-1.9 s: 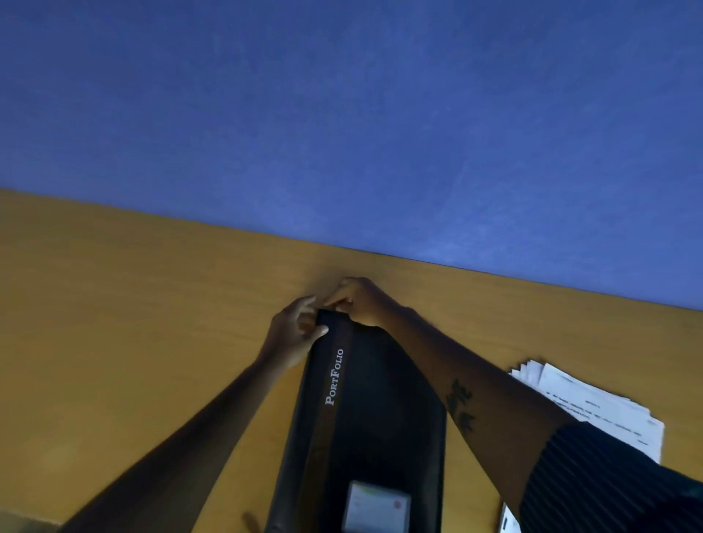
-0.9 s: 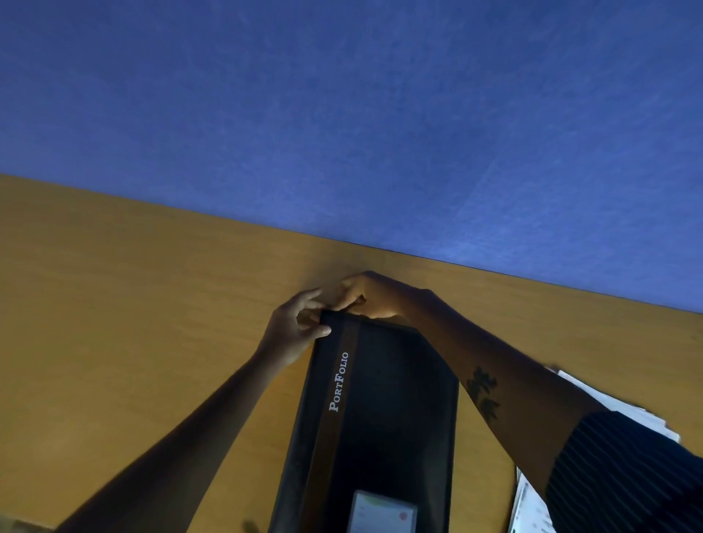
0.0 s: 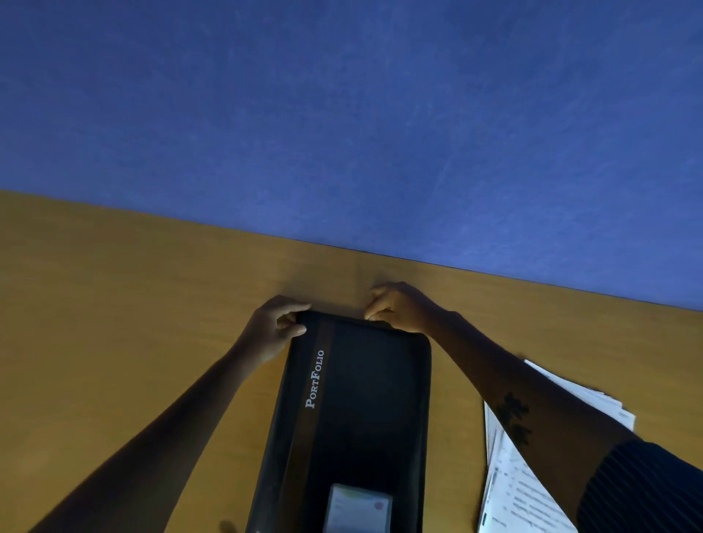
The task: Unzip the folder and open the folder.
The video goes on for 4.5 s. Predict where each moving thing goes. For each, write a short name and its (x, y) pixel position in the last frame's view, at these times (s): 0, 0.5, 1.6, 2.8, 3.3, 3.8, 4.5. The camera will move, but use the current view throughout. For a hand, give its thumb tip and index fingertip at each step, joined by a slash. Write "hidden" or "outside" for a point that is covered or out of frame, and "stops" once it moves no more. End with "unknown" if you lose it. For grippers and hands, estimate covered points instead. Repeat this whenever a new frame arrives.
black zippered portfolio folder: (349, 431) (348, 429) (359, 437) (355, 452) (356, 454) (353, 450) (360, 444)
left hand: (300, 329)/(308, 307) (301, 329)/(308, 308) (408, 328)/(406, 327) (437, 442)/(405, 377) (438, 443)/(405, 378) (440, 498)/(406, 419) (439, 510)/(409, 419)
right hand: (374, 316)/(365, 318) (427, 326)/(418, 325) (445, 383)/(437, 384) (443, 498)/(432, 496) outside outside outside

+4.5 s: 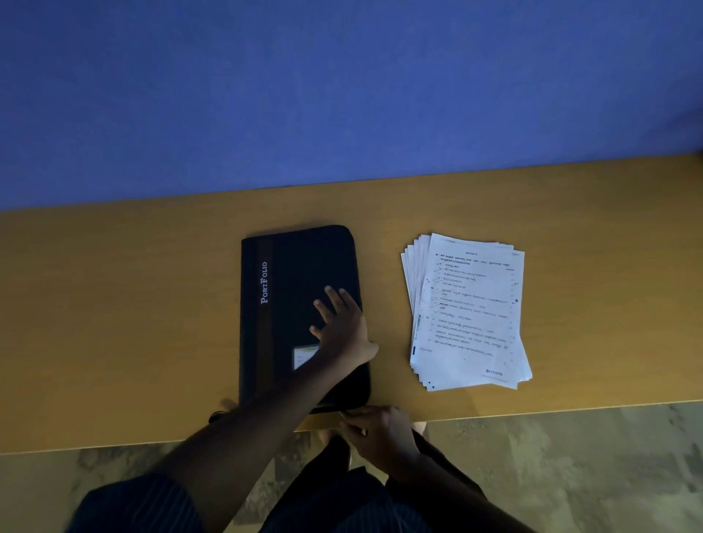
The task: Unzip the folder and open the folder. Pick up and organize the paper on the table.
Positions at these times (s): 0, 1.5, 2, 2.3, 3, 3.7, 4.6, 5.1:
black zippered portfolio folder: (304, 316) (294, 318) (246, 335) (237, 329) (235, 333) (243, 331) (237, 332) (237, 332)
left hand: (374, 348)/(340, 292) (320, 327)/(292, 264) (178, 348)/(171, 284) (114, 356)/(115, 308) (101, 378)/(90, 353) (126, 388)/(123, 366) (250, 355)/(243, 331) (404, 314)/(394, 299)
right hand: (346, 423)/(343, 417) (257, 431)/(259, 430) (270, 415)/(268, 408) (323, 374)/(321, 356) (329, 377)/(328, 354) (328, 379)/(327, 355) (382, 352)/(379, 329) (479, 343)/(484, 318)

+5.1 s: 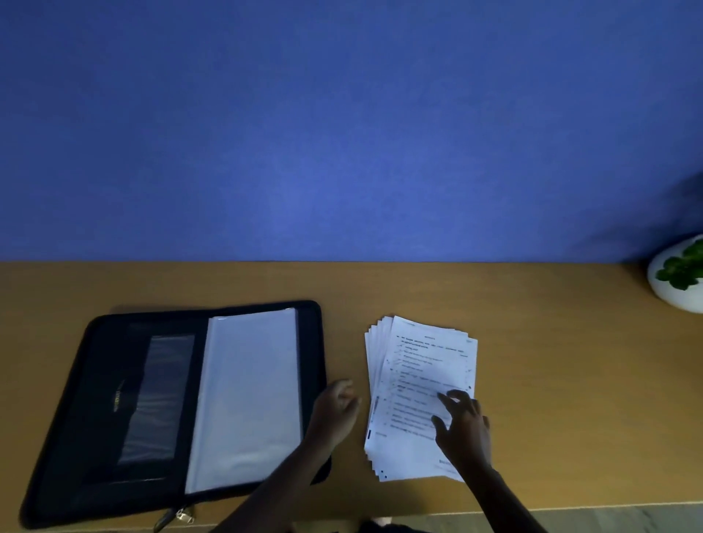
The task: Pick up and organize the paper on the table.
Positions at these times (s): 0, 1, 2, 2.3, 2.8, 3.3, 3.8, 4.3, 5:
stack of printed white papers: (422, 396) (422, 396) (425, 394) (425, 393) (439, 383) (443, 336) (440, 343) (430, 343) (433, 347)
left hand: (359, 396)/(352, 379) (386, 370)/(385, 380) (399, 378)/(393, 376) (402, 377)/(394, 367) (408, 372)/(399, 354) (402, 331)/(397, 312) (398, 349)/(390, 323) (402, 366)/(386, 334) (406, 360)/(385, 330)
right hand: (434, 430)/(438, 403) (432, 435)/(439, 406) (433, 434)/(440, 404) (434, 430)/(442, 402) (463, 389)/(473, 371) (470, 355)/(469, 342) (465, 360)/(468, 343) (449, 359)/(461, 335) (452, 362)/(462, 338)

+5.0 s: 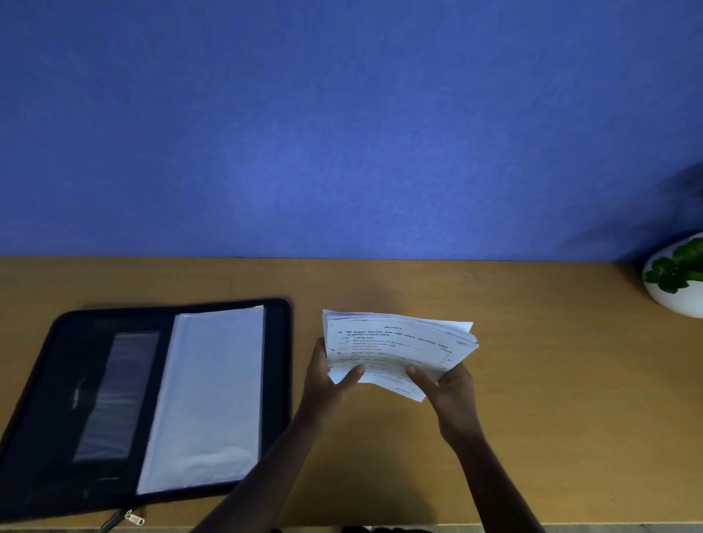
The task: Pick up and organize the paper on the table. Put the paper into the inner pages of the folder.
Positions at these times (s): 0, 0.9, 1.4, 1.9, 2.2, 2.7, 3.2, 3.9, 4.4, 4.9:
stack of printed white papers: (393, 351) (388, 357) (387, 358) (412, 355) (398, 345) (397, 340) (375, 362) (399, 372) (366, 377) (334, 382)
left hand: (363, 364)/(342, 332) (352, 361)/(343, 339) (354, 366)/(347, 354) (346, 357)/(345, 344) (336, 345)/(334, 345) (336, 343)/(335, 331) (322, 351)/(324, 346) (287, 380)/(282, 373) unknown
right hand: (411, 367)/(424, 341) (429, 340)/(424, 324) (394, 324)/(382, 323) (479, 328)/(475, 326) (460, 355)/(453, 348) (453, 349)/(448, 336) (428, 362)/(421, 351) (444, 383)/(437, 372) unknown

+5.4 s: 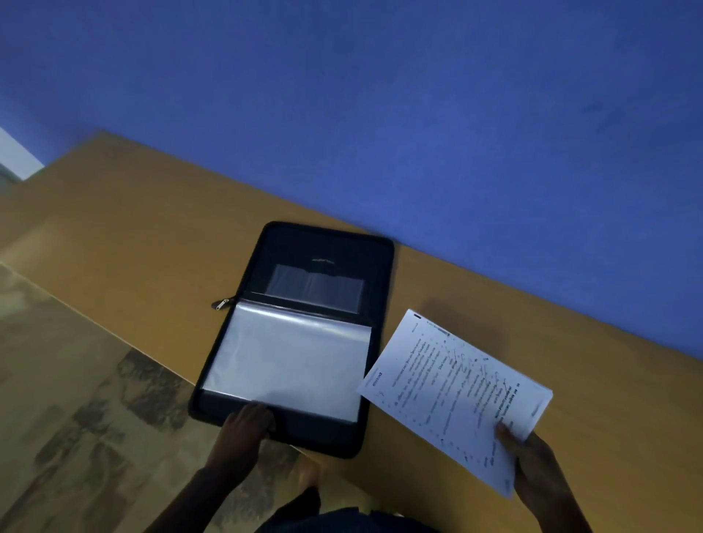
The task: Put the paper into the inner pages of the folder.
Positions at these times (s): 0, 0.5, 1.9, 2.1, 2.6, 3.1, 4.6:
stack of printed white papers: (457, 396) (464, 392) (477, 413) (474, 410) (455, 407) (428, 407) (403, 412)
left hand: (259, 443)/(267, 440) (323, 405)/(317, 395) (339, 382)/(343, 373) (340, 385)/(337, 388) (336, 411)/(336, 374) (347, 412)/(340, 365) (361, 376)/(353, 345)
right hand: (497, 427)/(494, 413) (502, 424)/(498, 408) (517, 454)/(514, 436) (512, 454)/(511, 437) (488, 450)/(487, 437) (460, 445)/(460, 437) (442, 448)/(440, 437)

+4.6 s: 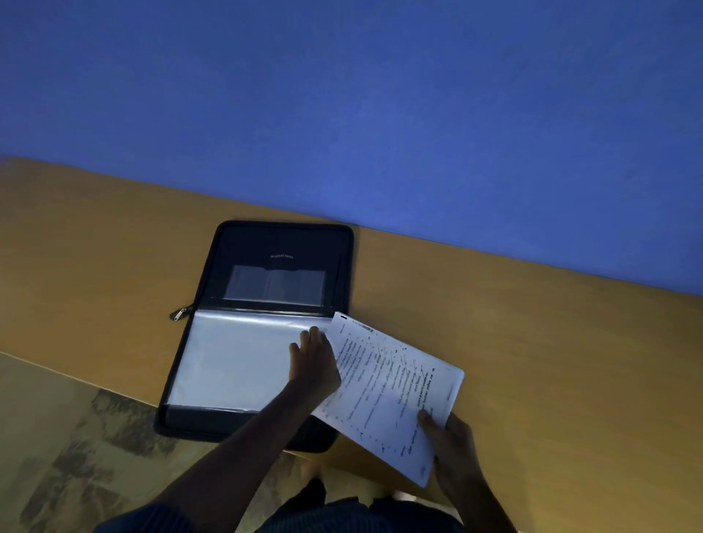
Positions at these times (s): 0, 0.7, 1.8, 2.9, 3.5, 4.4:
stack of printed white papers: (378, 391) (374, 384) (365, 367) (366, 371) (329, 366) (287, 362)
left hand: (332, 364)/(320, 335) (317, 330)/(321, 318) (315, 335)/(322, 311) (320, 406)/(315, 345) (321, 405)/(315, 360) (330, 399)/(310, 355)
right hand: (419, 417)/(417, 407) (419, 407)/(416, 398) (407, 376)/(404, 367) (407, 377)/(405, 368) (372, 369)/(368, 358) (344, 359)/(340, 356)

